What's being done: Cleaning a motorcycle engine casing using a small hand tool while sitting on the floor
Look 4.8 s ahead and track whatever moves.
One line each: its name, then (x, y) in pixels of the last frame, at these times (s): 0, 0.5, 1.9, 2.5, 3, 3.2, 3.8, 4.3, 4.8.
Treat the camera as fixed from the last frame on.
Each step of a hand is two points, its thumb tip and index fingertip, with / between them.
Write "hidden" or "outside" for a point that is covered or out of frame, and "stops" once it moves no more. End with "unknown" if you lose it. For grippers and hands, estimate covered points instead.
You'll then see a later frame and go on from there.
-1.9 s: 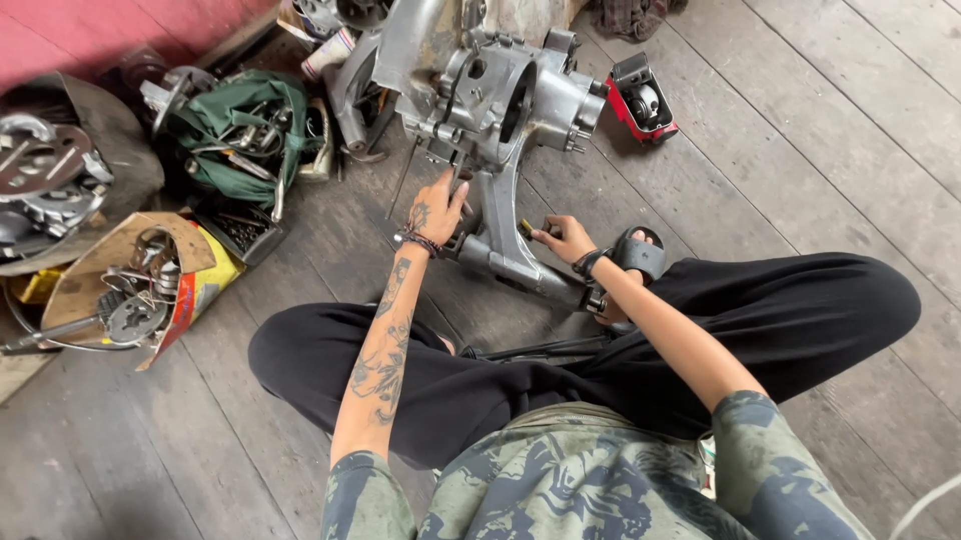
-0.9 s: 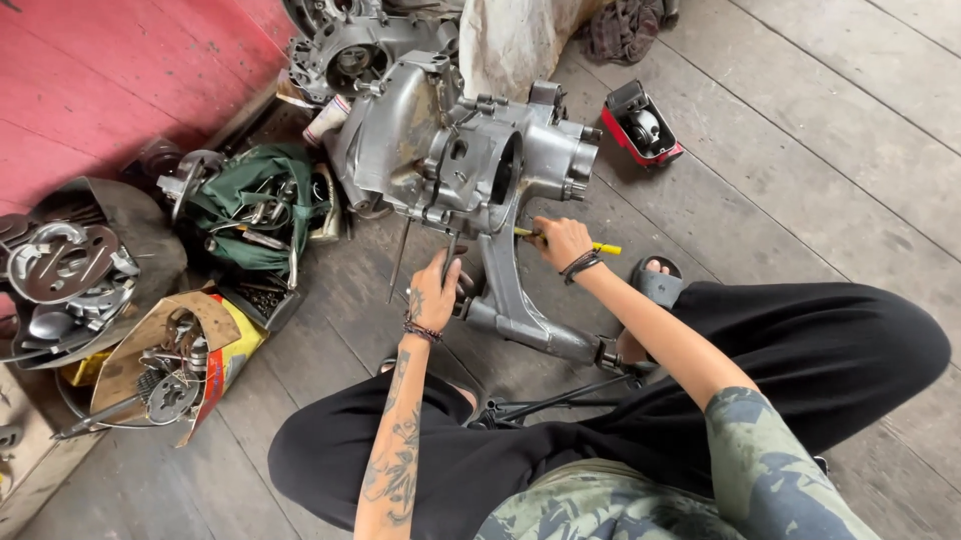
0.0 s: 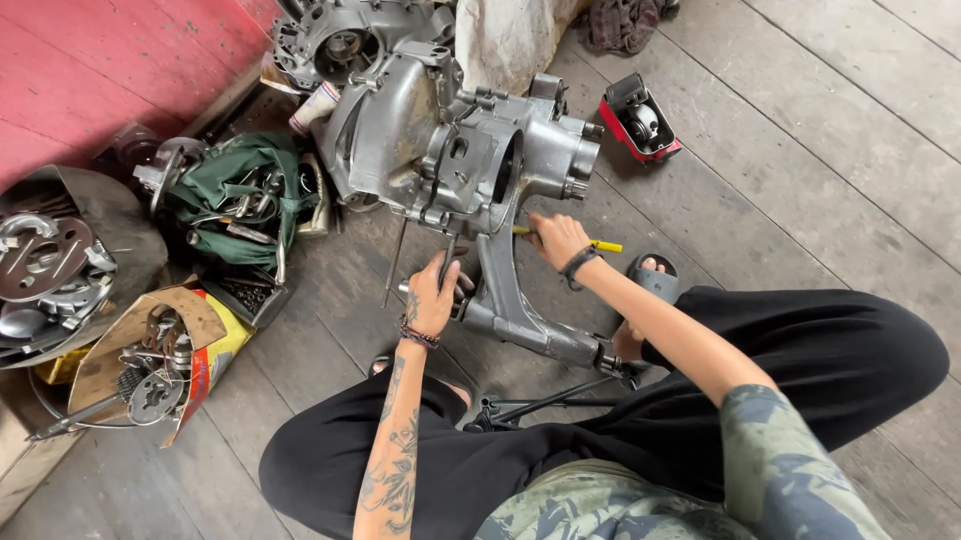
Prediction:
yellow-handled wire brush: (568, 239) (541, 264) (545, 271) (559, 240) (552, 233) (556, 223) (549, 254) (580, 214) (541, 230)
right hand: (534, 242)/(541, 238) (530, 239)/(531, 238) (539, 266)/(538, 264) (551, 244)/(549, 237) (524, 249)/(527, 247) (521, 241)/(526, 237) (517, 252)/(519, 245) (545, 219)/(553, 211) (534, 205)/(537, 191)

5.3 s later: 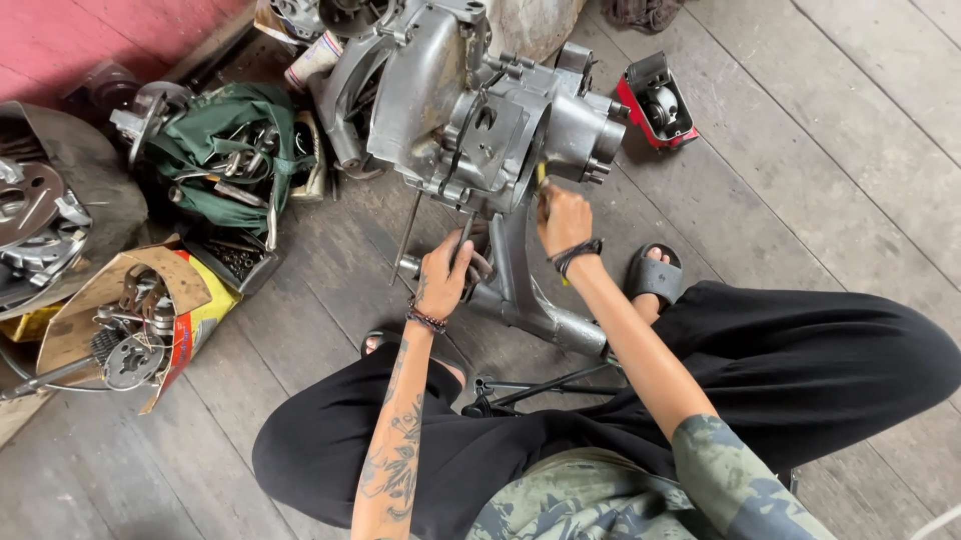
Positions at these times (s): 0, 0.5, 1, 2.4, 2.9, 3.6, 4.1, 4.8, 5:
yellow-handled wire brush: (553, 222) (547, 258) (553, 232) (549, 291) (558, 280) (493, 288) (458, 256) (470, 287) (470, 286)
silver engine casing with swingarm: (494, 154) (497, 150) (507, 138) (512, 141) (506, 140) (486, 148) stops
left hand: (466, 240)/(483, 238) (466, 232)/(486, 249) (458, 231)/(474, 224) (463, 236)/(482, 246) (425, 260)/(453, 258) (492, 268)/(484, 245) (464, 249)/(460, 253) (476, 262)/(474, 265) (471, 257)/(467, 265)
right hand: (545, 205)/(542, 200) (537, 262)/(536, 256) (537, 245)/(539, 246) (532, 291)/(528, 285) (562, 292)/(553, 266) (524, 337)/(510, 285) (575, 303)/(563, 270) (565, 309)/(562, 290) (563, 310)/(560, 291)

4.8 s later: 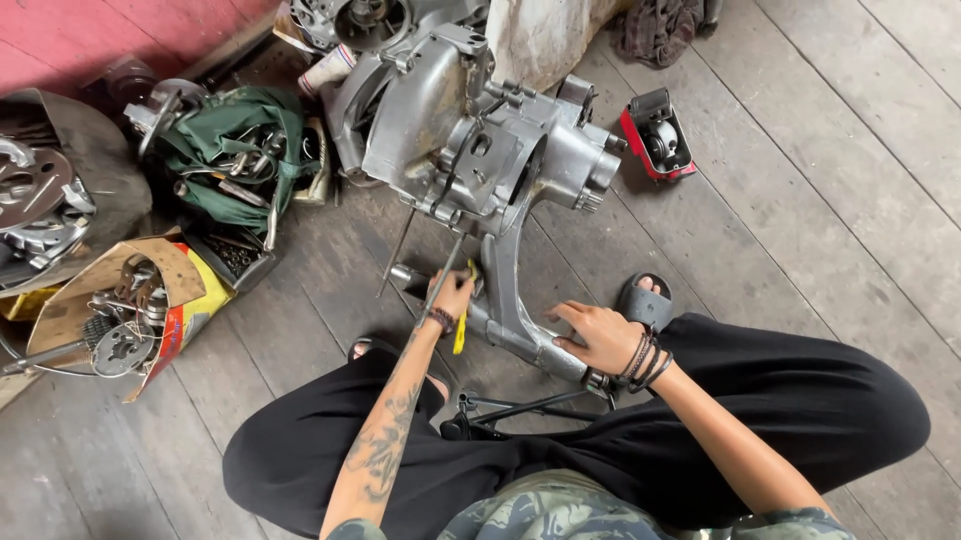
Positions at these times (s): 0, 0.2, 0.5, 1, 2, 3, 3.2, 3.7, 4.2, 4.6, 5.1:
yellow-handled wire brush: (464, 306) (464, 305) (469, 291) (462, 310) (470, 306) (467, 284) (464, 301) (465, 279) (478, 263) stops
left hand: (472, 281)/(470, 284) (468, 276)/(463, 284) (474, 267)/(469, 270) (470, 282)/(466, 276) (478, 281)/(473, 280) (472, 245)/(470, 248) (472, 274)/(469, 273) (467, 250)/(472, 268) (465, 236)/(477, 246) stops
right hand: (557, 340)/(556, 321) (555, 341)/(553, 321) (555, 344)/(553, 322) (555, 347)/(557, 327) (544, 374)/(547, 318) stops

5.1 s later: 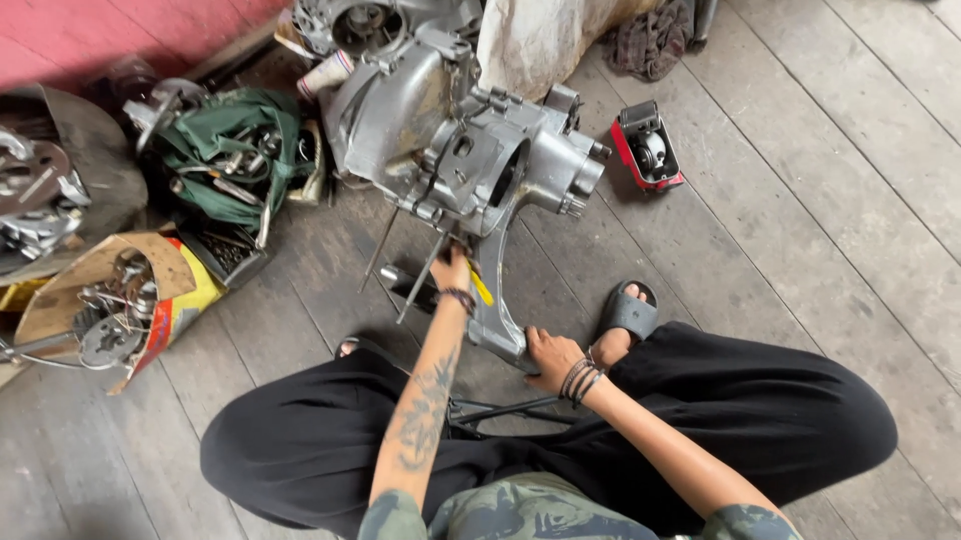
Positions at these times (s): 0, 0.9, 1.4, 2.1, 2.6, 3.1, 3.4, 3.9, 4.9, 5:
yellow-handled wire brush: (473, 272) (472, 280) (464, 279) (448, 310) (449, 327) (455, 361) (480, 353) (487, 311) (518, 284) (512, 291)
silver engine casing with swingarm: (476, 183) (472, 180) (472, 180) (479, 179) (479, 173) (485, 166) (492, 164) (490, 171) stops
left hand: (456, 245)/(465, 252) (456, 249)/(462, 250) (454, 244)/(465, 254) (458, 276)/(456, 281) (462, 296)/(461, 299) (476, 334)/(473, 322) (487, 330)/(490, 315) (465, 304)/(470, 299) (414, 126)/(409, 101) (419, 125)/(406, 92)
right hand: (530, 379)/(534, 337) (528, 377)/(530, 332) (528, 376)/(531, 330) (530, 380)/(532, 333) (532, 377)/(533, 332) (527, 372)/(534, 329) (507, 330)/(509, 330) (503, 279)/(503, 284) (485, 308)/(496, 299) (482, 308)/(493, 298)

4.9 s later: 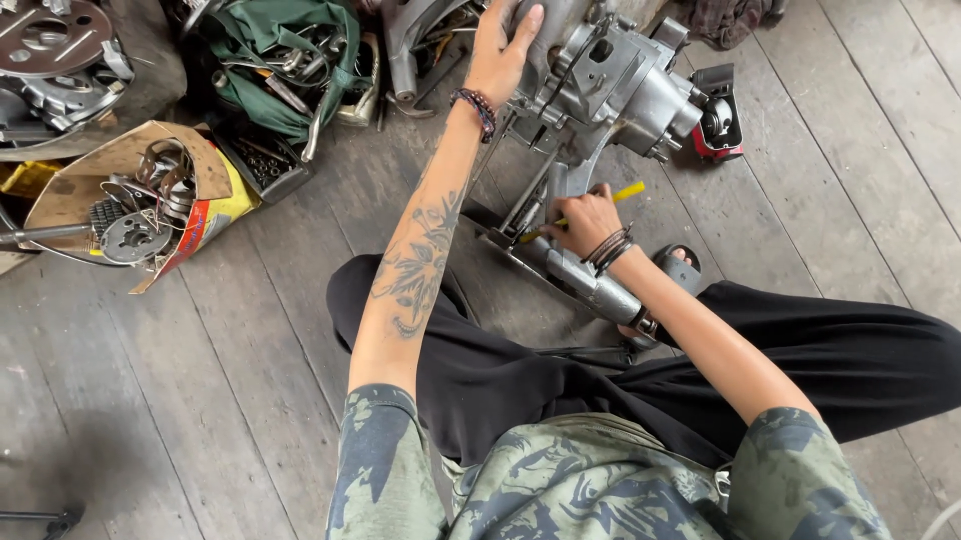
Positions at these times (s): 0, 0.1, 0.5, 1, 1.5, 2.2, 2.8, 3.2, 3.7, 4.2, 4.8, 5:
yellow-handled wire brush: (583, 213) (576, 218) (570, 201) (578, 202) (549, 213) (593, 274) (552, 302) (570, 313) (598, 305) (611, 319) (604, 322) (615, 330)
left hand: (538, 11)/outside (542, 13)/outside (494, 40)/outside (476, 214)/(453, 201) (506, 227)/(495, 210) (530, 246)/(501, 219) stops
right hand: (544, 233)/(557, 225) (542, 232)/(555, 224) (531, 230)/(543, 222) (551, 236)/(561, 223) (534, 237)/(543, 233) (572, 270)/(591, 267) (548, 296)/(555, 293) (569, 313)/(570, 305) (580, 298)/(586, 296) (587, 310)/(595, 307) (584, 311)/(593, 314) (595, 324)/(605, 325)

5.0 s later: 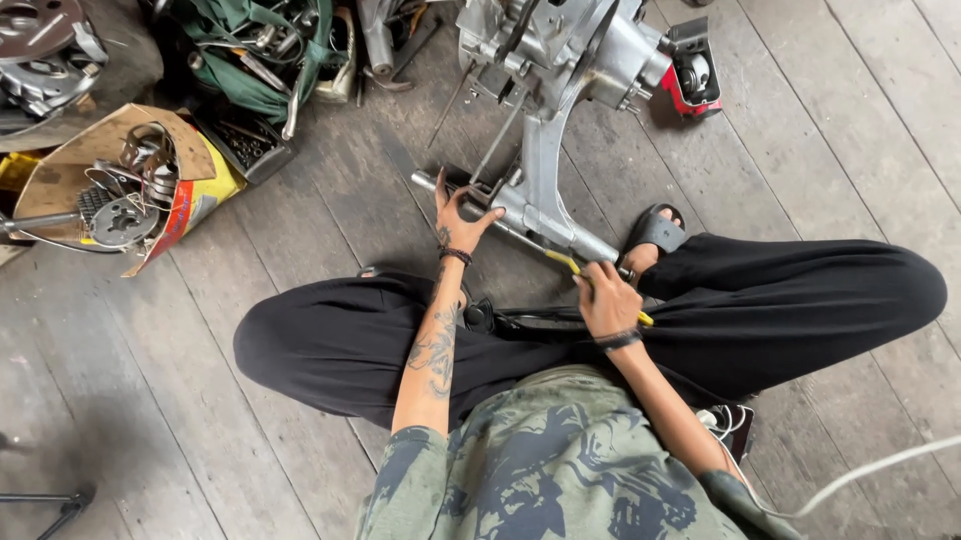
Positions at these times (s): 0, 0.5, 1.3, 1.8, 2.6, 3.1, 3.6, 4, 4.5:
yellow-handled wire brush: (599, 287) (590, 264) (572, 182) (582, 178) (572, 193) (572, 185) (580, 184) (569, 194) (571, 170)
right hand: (579, 283)/(589, 283) (571, 256)/(585, 253) (533, 231)/(552, 207) (540, 221)/(559, 194) (533, 233)/(552, 206) (531, 231)/(549, 207) (538, 223)/(557, 197) (529, 234)/(551, 211) (528, 222)/(549, 196)

